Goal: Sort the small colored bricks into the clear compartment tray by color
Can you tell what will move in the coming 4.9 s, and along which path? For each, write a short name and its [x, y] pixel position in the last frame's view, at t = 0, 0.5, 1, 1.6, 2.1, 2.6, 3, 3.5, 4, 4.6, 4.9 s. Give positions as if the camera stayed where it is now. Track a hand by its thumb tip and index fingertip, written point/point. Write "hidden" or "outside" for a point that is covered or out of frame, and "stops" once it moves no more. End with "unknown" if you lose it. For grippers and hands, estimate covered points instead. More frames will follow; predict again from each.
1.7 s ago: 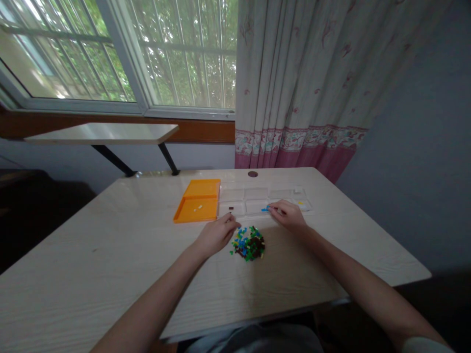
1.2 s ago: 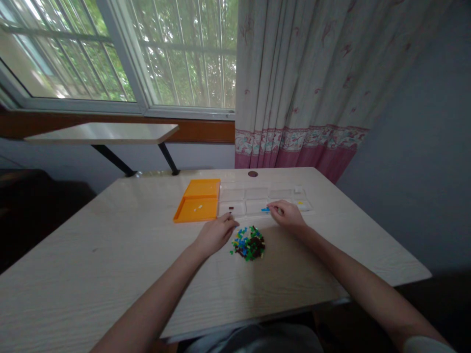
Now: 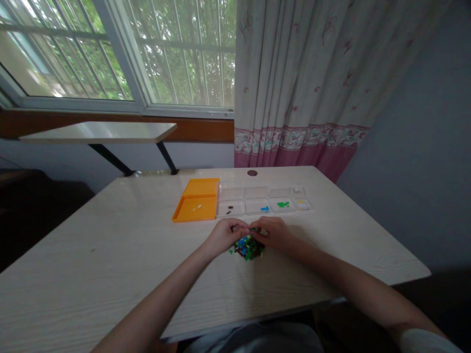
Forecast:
small blue brick: [249, 228] [250, 229] [262, 211] [265, 208] [267, 208] [267, 208] hidden hidden hidden hidden hidden
small pale yellow brick: hidden hidden hidden hidden hidden hidden [248, 227] [248, 227] [253, 223] [263, 213] [296, 198]
left hand: [250, 232]/[249, 232] [248, 231]/[248, 233] [235, 225]/[238, 225] [236, 229]/[239, 230] [236, 230]/[240, 230] [242, 225]/[243, 227] [249, 226]/[248, 229] [249, 227]/[248, 233] [243, 225]/[243, 227] [236, 229]/[241, 228] [236, 230]/[240, 230]
right hand: [252, 233]/[249, 230] [252, 232]/[252, 231] [265, 214]/[264, 213] [268, 210]/[266, 209] [269, 205]/[268, 204] [259, 219]/[258, 218] [252, 229]/[250, 227] [252, 231]/[250, 230] [256, 225]/[254, 225] [266, 214]/[264, 214] [297, 199]/[296, 199]

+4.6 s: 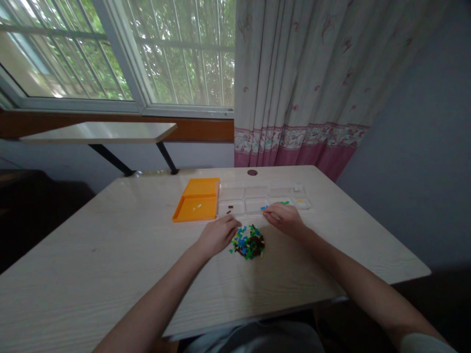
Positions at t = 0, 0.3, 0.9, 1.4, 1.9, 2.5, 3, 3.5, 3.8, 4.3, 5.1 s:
small pale yellow brick: [263, 213] [296, 197] [301, 203] hidden hidden hidden hidden hidden hidden hidden hidden
small blue brick: hidden hidden hidden hidden [247, 224] [249, 226] [263, 210] [264, 207] [266, 205] hidden hidden
thin green brick: hidden hidden hidden hidden hidden hidden hidden hidden hidden [248, 226] [260, 213]
left hand: [236, 229]/[241, 227] [237, 230]/[240, 229] [236, 229]/[240, 230] [239, 231]/[244, 230] [247, 224]/[248, 225] [248, 226]/[249, 224] [235, 232]/[237, 233] [237, 236]/[239, 237] [238, 233]/[238, 236] [243, 226]/[244, 228] [232, 228]/[234, 230]
right hand: [266, 213]/[264, 213] [298, 198]/[296, 198] [309, 198]/[307, 200] [274, 214]/[272, 216] [253, 228]/[251, 221] [252, 227]/[250, 226] [265, 213]/[263, 212] [268, 208]/[267, 207] [270, 203]/[269, 203] [254, 227]/[252, 226] [264, 216]/[262, 216]

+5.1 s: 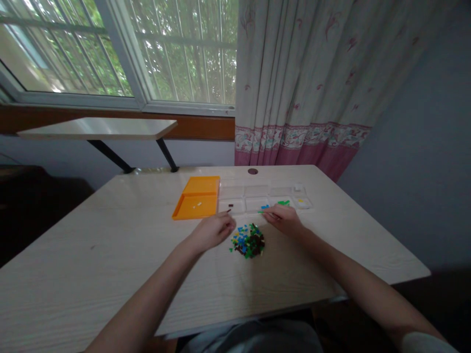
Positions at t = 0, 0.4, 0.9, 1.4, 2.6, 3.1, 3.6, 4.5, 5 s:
thin green brick: [261, 212] [263, 209] [279, 197] [280, 203] [280, 203] [280, 203] hidden hidden hidden
small pale yellow brick: hidden hidden hidden hidden [249, 226] [250, 227] [260, 215] [303, 199] [302, 200]
left hand: [232, 227]/[234, 229] [235, 230]/[235, 232] [234, 227]/[233, 231] [230, 226]/[230, 228] [250, 227]/[248, 231] [248, 226]/[247, 230] [235, 224]/[234, 227] [236, 229]/[240, 229] [237, 229]/[242, 229]
right hand: [264, 215]/[262, 215] [269, 210]/[266, 209] [283, 200]/[281, 199] [284, 201]/[282, 201] [252, 228]/[251, 227] [252, 230]/[251, 228] [263, 217]/[260, 217] [306, 198]/[304, 201] [290, 198]/[287, 199]

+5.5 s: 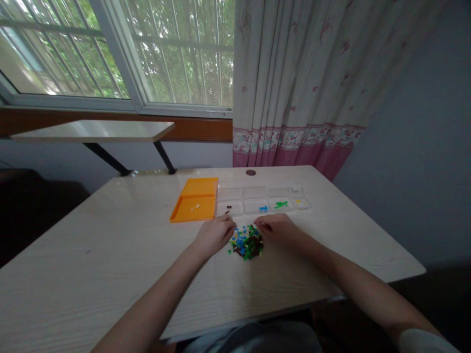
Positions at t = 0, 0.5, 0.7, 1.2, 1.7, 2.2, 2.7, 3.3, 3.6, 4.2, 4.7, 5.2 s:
small blue brick: hidden [247, 231] [247, 230] [256, 214] [266, 204] [259, 206] [259, 206] [259, 206] [259, 206] hidden hidden hidden
small blue brick: hidden hidden hidden hidden hidden hidden hidden [248, 225] [254, 219] [261, 208] [263, 205] hidden
left hand: [233, 229]/[235, 230] [241, 231]/[243, 232] [242, 232]/[245, 233] [238, 229]/[246, 227] [234, 225]/[236, 227] [233, 225]/[237, 224] [234, 225]/[236, 227] [245, 228]/[246, 228] [237, 223]/[240, 222] [235, 229]/[239, 230] [233, 228]/[234, 230] [238, 229]/[237, 230]
right hand: [259, 225]/[255, 226] [252, 235]/[249, 232] [252, 234]/[249, 231] [260, 218]/[256, 217] [271, 206]/[267, 204] [268, 202]/[264, 198] [258, 217]/[254, 217] [251, 229]/[247, 227] [257, 223]/[254, 221] [265, 210]/[261, 208] [268, 206]/[263, 201] [254, 227]/[249, 225]

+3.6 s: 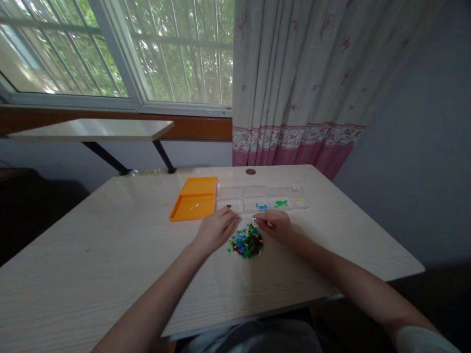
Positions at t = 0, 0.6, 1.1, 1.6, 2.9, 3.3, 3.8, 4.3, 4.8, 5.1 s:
small blue brick: [254, 218] [260, 207] [262, 204] hidden hidden hidden hidden hidden hidden hidden
small white brick: hidden hidden hidden hidden [247, 225] [230, 209] [210, 202] [196, 206] stops
left hand: [237, 222]/[239, 221] [234, 228]/[238, 229] [233, 227]/[234, 228] [238, 228]/[237, 229] [243, 226]/[246, 226] [227, 214]/[229, 212] [209, 206]/[209, 206] [194, 208]/[193, 209] [204, 207]/[204, 206] [237, 225]/[240, 225]
right hand: [257, 222]/[253, 220] [264, 209]/[261, 207] [267, 205]/[262, 200] [254, 226]/[248, 224] [250, 229]/[249, 226] [258, 224]/[251, 222] [258, 227]/[254, 227] [257, 227]/[254, 226] [257, 226]/[256, 225] [253, 225]/[252, 225]

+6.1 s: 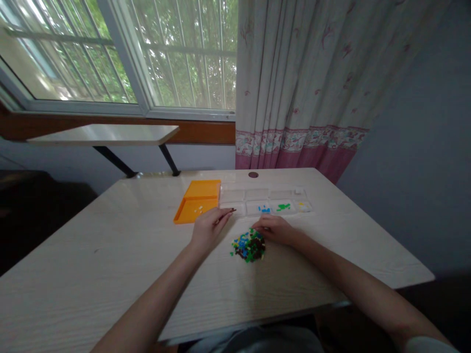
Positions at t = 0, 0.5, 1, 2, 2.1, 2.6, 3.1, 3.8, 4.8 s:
small green brick: hidden hidden hidden [249, 228] [249, 230] [249, 233] [264, 213] [281, 203] [281, 207]
left hand: [230, 216]/[233, 213] [226, 211]/[226, 209] [222, 210]/[220, 212] [244, 233]/[245, 234] [244, 232]/[245, 234] [245, 236]/[244, 241] [230, 248]/[228, 249] [232, 253]/[230, 253] [243, 235]/[244, 236]
right hand: [258, 230]/[254, 229] [259, 228]/[256, 227] [258, 227]/[256, 226] [253, 233]/[252, 230] [253, 233]/[252, 231] [254, 236]/[252, 234] [268, 216]/[265, 214] [284, 203]/[281, 202] [252, 237]/[249, 231]

